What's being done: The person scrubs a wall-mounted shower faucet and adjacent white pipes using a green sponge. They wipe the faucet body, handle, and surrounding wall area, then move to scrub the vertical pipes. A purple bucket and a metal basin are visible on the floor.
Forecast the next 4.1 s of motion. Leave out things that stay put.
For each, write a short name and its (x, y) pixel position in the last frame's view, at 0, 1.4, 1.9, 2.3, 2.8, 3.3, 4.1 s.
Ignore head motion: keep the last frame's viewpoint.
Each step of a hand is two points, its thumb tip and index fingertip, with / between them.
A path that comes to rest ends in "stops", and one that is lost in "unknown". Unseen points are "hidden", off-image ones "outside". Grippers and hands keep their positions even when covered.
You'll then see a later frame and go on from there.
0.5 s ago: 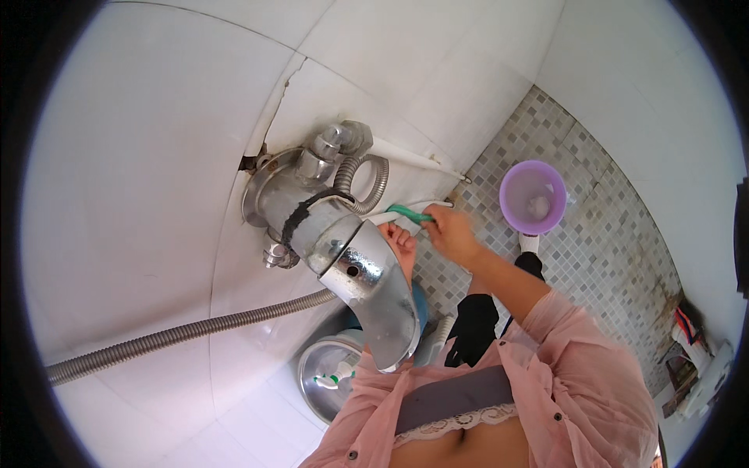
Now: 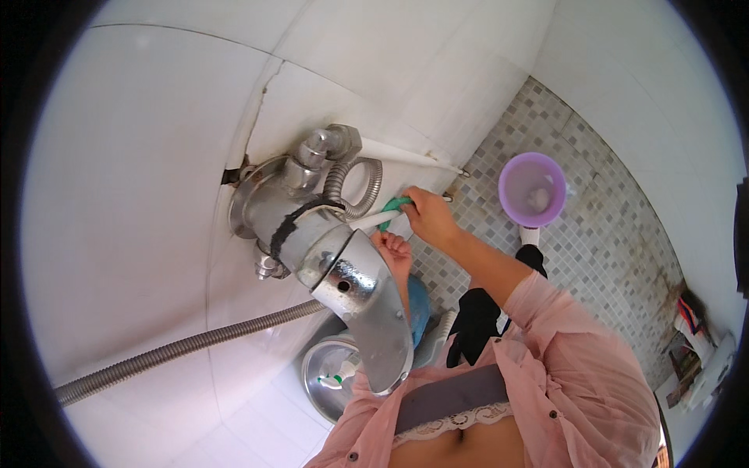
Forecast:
green scouring sponge: (393, 209) (407, 203) (456, 172) (432, 152) (437, 143) (431, 147) (423, 130)
left hand: (383, 226)/(386, 236) (400, 244)/(402, 247) (393, 260)/(395, 263) (417, 269)/(419, 271) (434, 192)/(417, 178) (414, 165)/(406, 149) (408, 157)/(400, 153)
right hand: (405, 207)/(406, 202) (413, 214)/(415, 200) (447, 176)/(455, 171) (437, 153)/(440, 145) (455, 142)/(435, 141) (443, 146)/(421, 144) (421, 117)/(422, 109)

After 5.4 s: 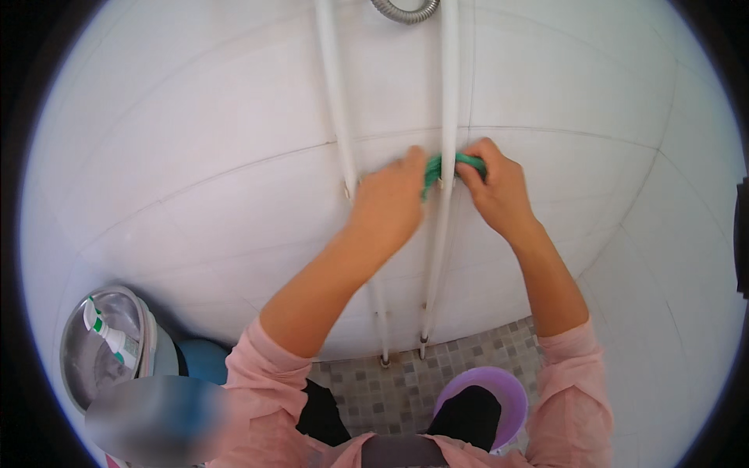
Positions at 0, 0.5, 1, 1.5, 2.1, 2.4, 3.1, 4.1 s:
green scouring sponge: (449, 166) (451, 168) (452, 170) (448, 171) (433, 176) (452, 175) (467, 177) (435, 201)
left hand: (417, 180)/(412, 174) (418, 182)/(412, 177) (419, 182)/(415, 176) (415, 188)/(411, 180) (418, 189)/(409, 184) (425, 182)/(417, 176) (426, 177)/(418, 174) (349, 257)/(354, 241)
right hand: (466, 165)/(472, 163) (468, 168)/(473, 167) (468, 170)/(474, 171) (469, 169)/(474, 170) (460, 168)/(464, 169) (469, 175)/(472, 176) (474, 179)/(475, 180) (448, 189)/(454, 180)

